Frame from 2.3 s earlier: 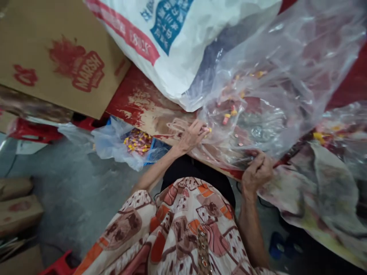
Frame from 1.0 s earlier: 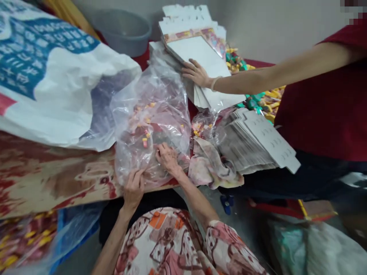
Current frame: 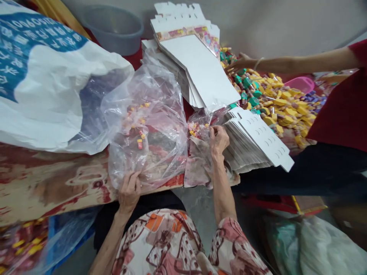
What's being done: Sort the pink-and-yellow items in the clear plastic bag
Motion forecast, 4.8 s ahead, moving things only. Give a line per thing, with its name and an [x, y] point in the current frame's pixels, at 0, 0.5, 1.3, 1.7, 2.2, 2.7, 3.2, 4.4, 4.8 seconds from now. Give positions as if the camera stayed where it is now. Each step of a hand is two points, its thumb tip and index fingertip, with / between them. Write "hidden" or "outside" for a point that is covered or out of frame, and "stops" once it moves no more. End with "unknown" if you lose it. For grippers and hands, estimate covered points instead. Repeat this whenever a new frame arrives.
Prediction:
large clear plastic bag: [148, 130] [149, 128] [145, 134] [143, 135] [143, 132] [143, 132] [143, 132] [150, 123] [153, 119]
left hand: [136, 176]/[141, 171] [121, 177]/[125, 172] [114, 178]/[118, 175] [99, 183]/[101, 179] [110, 178]/[109, 176] [112, 177]/[112, 175] [113, 177]/[115, 175] [110, 141]/[98, 129] [134, 164]/[139, 155]
right hand: [213, 129]/[210, 128] [202, 142]/[198, 139] [140, 185]/[139, 185] [139, 185]/[138, 187] [197, 146]/[195, 145] [215, 131]/[213, 130] [208, 134]/[205, 134] [133, 122]/[133, 120] [166, 136]/[161, 132]

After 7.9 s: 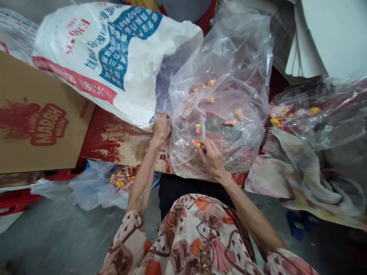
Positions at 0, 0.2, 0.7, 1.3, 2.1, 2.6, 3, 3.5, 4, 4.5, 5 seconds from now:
pink-and-yellow toy lipstick: hidden [167, 131] [176, 149] [182, 152] [189, 156] hidden hidden hidden hidden hidden hidden
pink-and-yellow toy lipstick: [198, 128] [198, 128] [198, 128] [198, 128] [198, 128] [190, 132] [201, 137] [189, 148] [195, 143] [186, 142] [189, 141]
left hand: [168, 121]/[169, 119] [164, 121]/[162, 118] [178, 137]/[179, 134] [192, 143]/[193, 141] [191, 145]/[191, 143] [191, 149]/[193, 149] unknown
right hand: [198, 146]/[195, 144] [199, 144]/[196, 144] [193, 143]/[194, 142] [213, 128]/[205, 124] [203, 126]/[200, 125] [190, 130]/[194, 133] [197, 140]/[202, 137] [188, 146]/[191, 151] [196, 138]/[197, 144] [193, 138]/[191, 144] [228, 124]/[228, 123]

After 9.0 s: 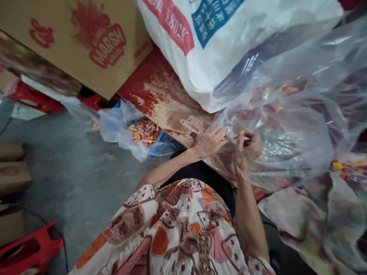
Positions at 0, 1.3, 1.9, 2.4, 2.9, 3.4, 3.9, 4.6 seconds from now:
pink-and-yellow toy lipstick: [240, 134] [244, 134] [238, 132] hidden hidden hidden [225, 106] [223, 138]
pink-and-yellow toy lipstick: [277, 108] [277, 108] [277, 108] [277, 108] [271, 120] [265, 131] [235, 135] [236, 136]
left hand: [224, 143]/[225, 142] [216, 98]/[220, 94] [226, 129]/[225, 129] [225, 134]/[228, 135] [224, 142]/[229, 144] [219, 109]/[227, 104] [222, 97]/[223, 96] [229, 134]/[229, 130]
right hand: [240, 133]/[238, 136] [242, 132]/[236, 140] [240, 133]/[230, 138] unknown

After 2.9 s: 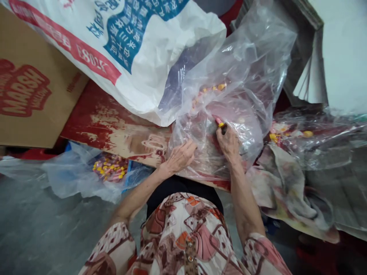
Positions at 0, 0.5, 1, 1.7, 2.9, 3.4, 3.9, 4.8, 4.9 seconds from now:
pink-and-yellow toy lipstick: hidden hidden [174, 120] [175, 154] hidden hidden hidden hidden hidden
pink-and-yellow toy lipstick: [217, 116] [218, 126] [195, 141] [194, 143] hidden hidden hidden [160, 158] [131, 163]
pink-and-yellow toy lipstick: hidden hidden hidden hidden hidden hidden [219, 125] [197, 139] [190, 145]
left hand: [188, 150]/[193, 149] [172, 122]/[177, 115] [171, 110]/[171, 109] [186, 143]/[187, 138] [190, 143]/[190, 144] [188, 144]/[193, 145] [189, 144]/[194, 143] [153, 151]/[153, 141] [122, 160]/[120, 152]

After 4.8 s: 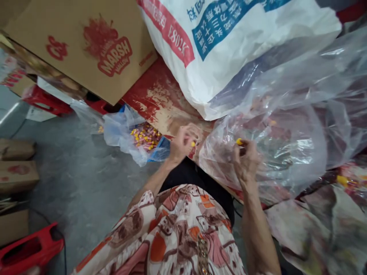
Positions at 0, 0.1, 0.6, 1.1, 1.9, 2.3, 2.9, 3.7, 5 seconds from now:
pink-and-yellow toy lipstick: [193, 145] [165, 139] hidden hidden hidden hidden hidden hidden hidden
pink-and-yellow toy lipstick: [239, 142] [227, 146] [225, 148] [232, 148] [242, 141] hidden hidden hidden [225, 110]
pink-and-yellow toy lipstick: [272, 123] [272, 123] [272, 123] [272, 123] [272, 123] [272, 123] [275, 130] [235, 148] [238, 147]
left hand: [189, 136]/[193, 127] [161, 133]/[161, 126] [225, 108]/[231, 106] [226, 105]/[230, 99] [223, 135]/[227, 131] [223, 142]/[223, 142] [225, 143]/[225, 142] [218, 139]/[226, 139] [227, 98]/[229, 93]
right hand: [236, 145]/[237, 143] [227, 145]/[225, 147] [227, 145]/[223, 150] [237, 144]/[231, 150] [250, 139]/[244, 144] [248, 145]/[241, 145] [273, 129]/[267, 130] [234, 150]/[229, 148] [237, 148]/[232, 146]

